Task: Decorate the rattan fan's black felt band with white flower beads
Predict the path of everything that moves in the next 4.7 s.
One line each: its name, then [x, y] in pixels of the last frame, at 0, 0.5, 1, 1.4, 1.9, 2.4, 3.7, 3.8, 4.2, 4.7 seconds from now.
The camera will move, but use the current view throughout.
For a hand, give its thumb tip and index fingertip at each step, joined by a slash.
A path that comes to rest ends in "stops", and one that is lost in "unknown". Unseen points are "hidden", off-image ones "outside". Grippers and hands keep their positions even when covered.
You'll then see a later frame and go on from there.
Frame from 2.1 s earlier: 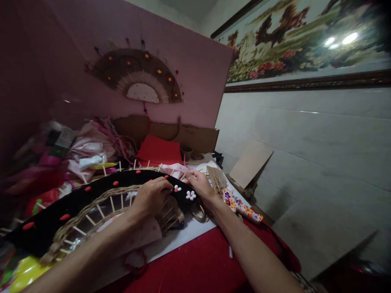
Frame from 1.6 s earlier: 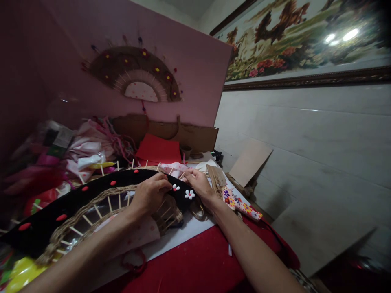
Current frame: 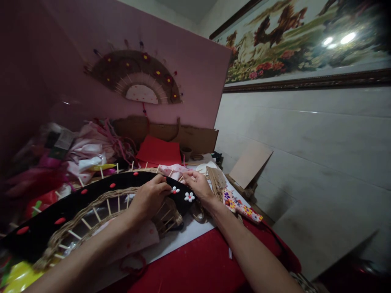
left hand: [169, 189]/[171, 193] [161, 189]/[172, 188] [161, 196]/[169, 191] [158, 200]/[175, 193] [162, 201]/[175, 194] [161, 200]/[172, 194] [164, 201]/[177, 191] [163, 201]/[176, 190] [164, 202]/[179, 195] [163, 179]/[167, 181]
right hand: [183, 174]/[183, 176] [182, 175]/[182, 176] [183, 186]/[180, 189] [182, 190]/[179, 188] [184, 191]/[180, 188] [183, 191]/[179, 188] [183, 190]/[179, 186] [184, 190]/[180, 185] [184, 190]/[180, 185] [181, 186]/[179, 187]

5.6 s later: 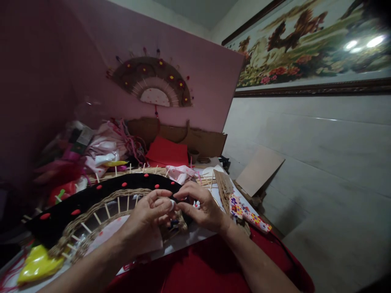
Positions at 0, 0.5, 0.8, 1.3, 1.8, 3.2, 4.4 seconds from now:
small white bead: [173, 203] [173, 206] [175, 208] [180, 201] [182, 196] [181, 197] [178, 201]
left hand: [174, 202]/[170, 195] [174, 206]/[170, 207] [177, 209]/[170, 211] [178, 197]/[175, 211] [174, 196]/[169, 206] [177, 202]/[171, 207] [176, 199]/[173, 208]
right hand: [179, 205]/[173, 200] [176, 209]/[175, 209] [179, 210]/[178, 213] [182, 201]/[182, 203] [186, 195]/[181, 195] [185, 198]/[182, 200] [182, 202]/[182, 202]

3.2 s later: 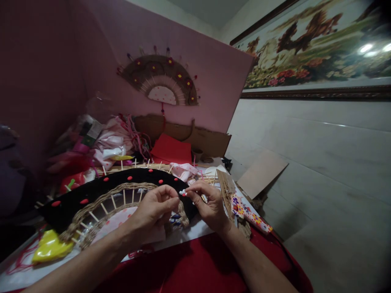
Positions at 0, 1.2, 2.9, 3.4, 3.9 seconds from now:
rattan fan with black felt band: [124, 204] [124, 204] hidden [111, 228] [136, 228]
right hand: [189, 193]/[186, 195] [187, 196]/[186, 197] [190, 173]/[191, 178] unknown

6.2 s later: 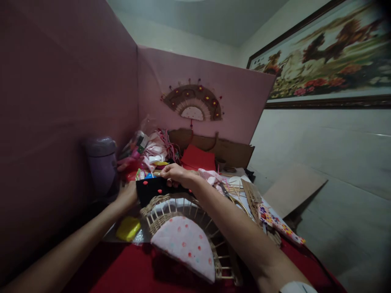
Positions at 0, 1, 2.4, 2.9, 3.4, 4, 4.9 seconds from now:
rattan fan with black felt band: [186, 216] [187, 218] [192, 222] [191, 224] stops
right hand: [161, 176]/[164, 177] [161, 180]/[165, 181] [201, 177]/[202, 179] [197, 168]/[197, 170] [194, 169]/[194, 170] [231, 194]/[230, 196] [208, 185]/[208, 186]

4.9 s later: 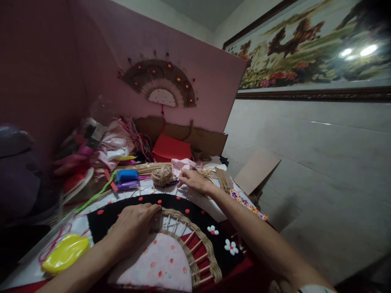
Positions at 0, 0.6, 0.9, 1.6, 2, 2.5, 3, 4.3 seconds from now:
rattan fan with black felt band: [160, 229] [163, 229] [164, 230] [160, 230] [158, 231] [155, 227] [153, 229] [148, 220]
ball of jute twine: [162, 175] [157, 175] [153, 171] stops
right hand: [182, 179]/[181, 181] [167, 173]/[166, 176] [160, 176]/[161, 178] [195, 182]/[196, 180] [206, 189]/[208, 192] [221, 207]/[220, 211] [236, 221]/[229, 220] [246, 224]/[242, 231]

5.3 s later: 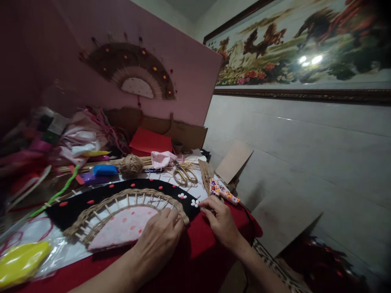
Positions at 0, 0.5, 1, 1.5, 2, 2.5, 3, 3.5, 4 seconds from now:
right hand: [204, 207]/[199, 208] [198, 203]/[193, 203] [194, 201]/[190, 202] [192, 201]/[188, 202] [189, 201]/[188, 203] [185, 199]/[184, 201] [191, 201]/[184, 200] [187, 198]/[186, 202] [185, 200]/[184, 204]

